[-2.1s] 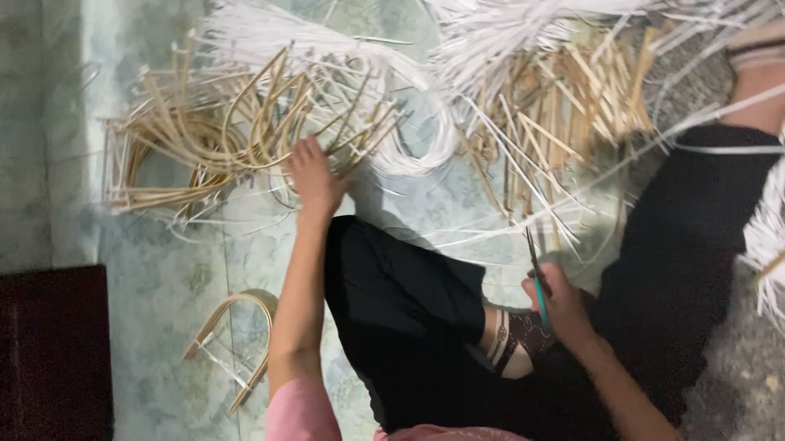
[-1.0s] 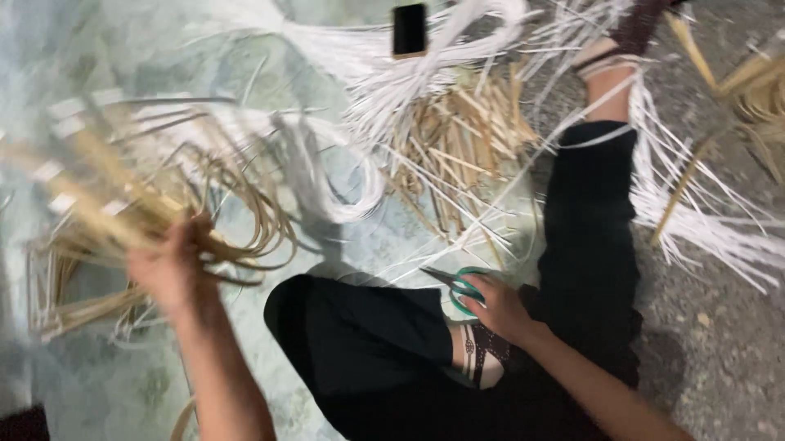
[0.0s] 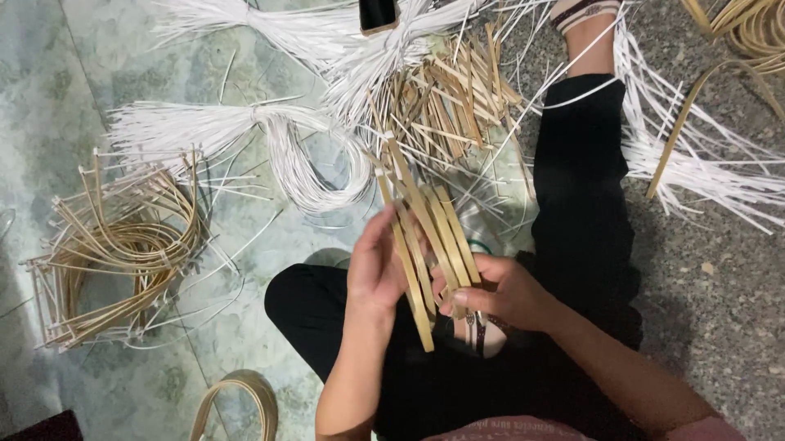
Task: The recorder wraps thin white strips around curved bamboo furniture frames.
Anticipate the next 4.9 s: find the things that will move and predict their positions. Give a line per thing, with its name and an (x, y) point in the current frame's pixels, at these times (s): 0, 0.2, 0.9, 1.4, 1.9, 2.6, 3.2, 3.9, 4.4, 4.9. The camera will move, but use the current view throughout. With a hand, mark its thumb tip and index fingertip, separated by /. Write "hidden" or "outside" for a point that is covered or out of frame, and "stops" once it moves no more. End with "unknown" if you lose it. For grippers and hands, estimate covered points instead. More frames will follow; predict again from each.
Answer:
bunch of curved bamboo frames with white crossbars: (426, 245) (431, 256) (426, 248) (452, 247) (449, 236) (431, 244) (425, 240) (437, 238) (445, 242) (452, 241)
left hand: (386, 212)/(409, 196) (417, 241)/(422, 216) (394, 237)/(404, 217) (398, 230)/(413, 215) (396, 229)/(412, 206) (354, 205)/(368, 191) (439, 243)/(458, 221) (421, 225)/(463, 211) (409, 212)/(469, 202) (475, 270)/(492, 249)
right hand: (457, 297)/(441, 279) (453, 300)/(443, 284) (464, 306)/(450, 293) (488, 266)/(478, 262) (454, 280)/(454, 254) (441, 311)/(433, 284) (465, 295)/(458, 279) (473, 283)/(464, 270) (449, 314)/(449, 283) (453, 329)/(444, 305)

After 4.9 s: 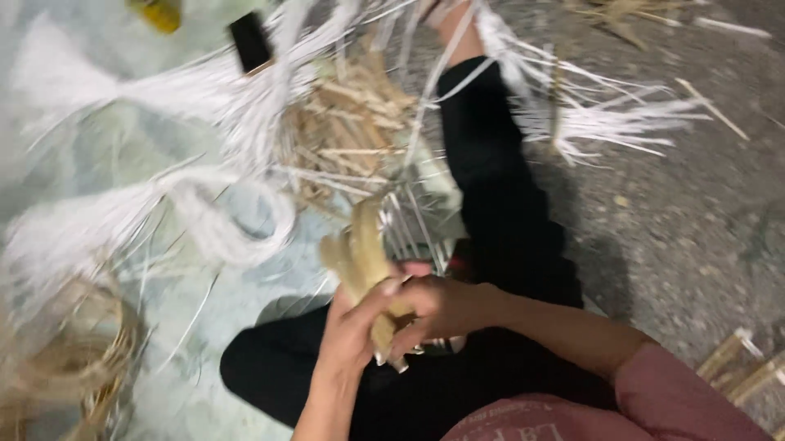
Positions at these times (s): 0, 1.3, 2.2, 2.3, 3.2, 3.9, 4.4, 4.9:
bunch of curved bamboo frames with white crossbars: (370, 269) (261, 244) (99, 426) (130, 435) (221, 406) outside outside outside
left hand: (396, 292)/(409, 265) (170, 276)/(201, 271) (152, 435)/(176, 433) (178, 429)/(202, 439) (290, 360)/(301, 372) outside outside outside
right hand: (397, 356)/(387, 332) (492, 284)/(494, 248) (426, 267)/(418, 256) (415, 266)/(408, 254) (388, 292)/(367, 270) (390, 293)/(368, 274) (394, 297)/(371, 276) (397, 296)/(372, 276)

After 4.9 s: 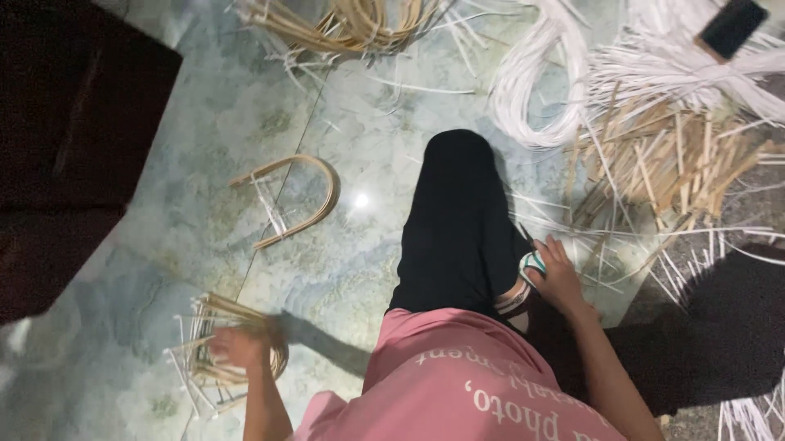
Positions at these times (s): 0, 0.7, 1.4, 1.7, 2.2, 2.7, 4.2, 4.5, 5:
bundle of U-shaped bamboo strips: (303, 192) (281, 161) (531, 236) (551, 232) (441, 133) (507, 168) (611, 216) (625, 205) (631, 209)
white binding tie: (269, 206) (402, 212) (723, 226) (743, 232) outside outside stops
left hand: (259, 316)/(216, 325) (305, 154)/(317, 164) (572, 335)/(589, 324) (640, 292)/(644, 321) (498, 143)/(508, 186) (559, 241)/(561, 269) (553, 177)/(544, 148) (550, 199)/(550, 170) (562, 224)/(568, 190)
right hand: (527, 270)/(536, 239) (564, 274)/(562, 263) (689, 245)/(679, 228) (719, 236)/(704, 224) outside (763, 351)/(776, 326) outside (777, 268)/outside (695, 248)/(737, 212)

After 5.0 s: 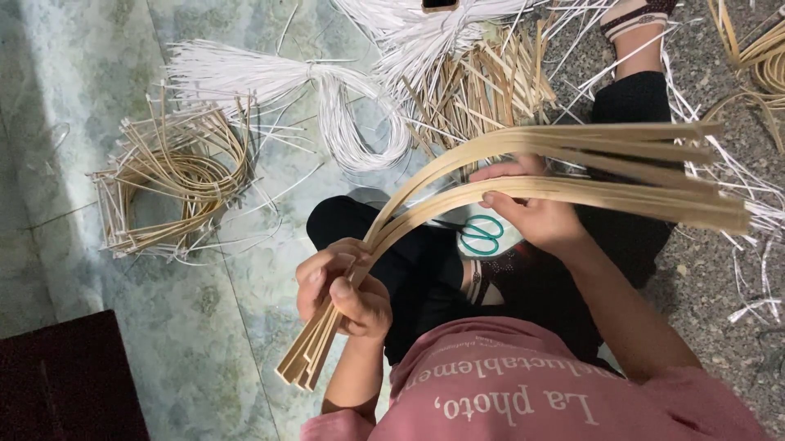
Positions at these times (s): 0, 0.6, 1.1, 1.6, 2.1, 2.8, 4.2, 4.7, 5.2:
bundle of U-shaped bamboo strips: (472, 174) (490, 180) (404, 299) (393, 342) (378, 343) (356, 210) (348, 156) stops
single long curved bamboo strip: hidden hidden hidden hidden hidden hidden (280, 216) (278, 185) (322, 185)
short bamboo stick: hidden hidden hidden hidden hidden hidden hidden (487, 196) (513, 168)
left hand: (340, 290)/(315, 273) (336, 284)/(311, 266) (320, 248)/(320, 235) (316, 268)/(326, 266) (277, 299)/(282, 310) (431, 223)/(421, 173) (337, 171)/(327, 145) (355, 217)/(357, 206) (365, 235)/(362, 222)
right hand: (488, 197)/(490, 154) (492, 202)/(472, 172) (505, 217)/(502, 174) (436, 222)/(438, 195) (468, 227)/(480, 248) (476, 151)/(479, 174) (481, 240)/(478, 235) (486, 200)/(486, 191) (539, 175)/(533, 172)

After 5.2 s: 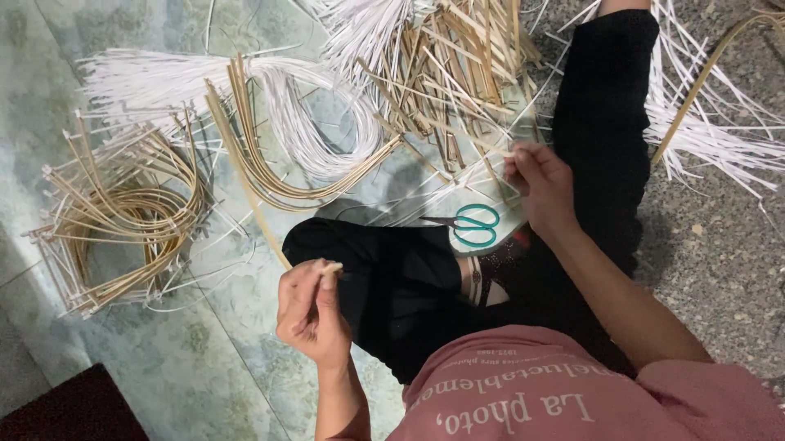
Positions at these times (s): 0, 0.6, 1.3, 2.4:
single long curved bamboo strip: (264, 227) (329, 237) (359, 232) (285, 251)
short bamboo stick: (491, 149) (439, 210) (431, 199) (387, 240)
left hand: (326, 273)/(320, 260) (453, 262)/(446, 242) (462, 265)/(459, 250) (441, 288)/(436, 274)
right hand: (520, 155)/(513, 151) (480, 225)/(476, 219) (472, 265)/(474, 246) (455, 294)/(460, 283)

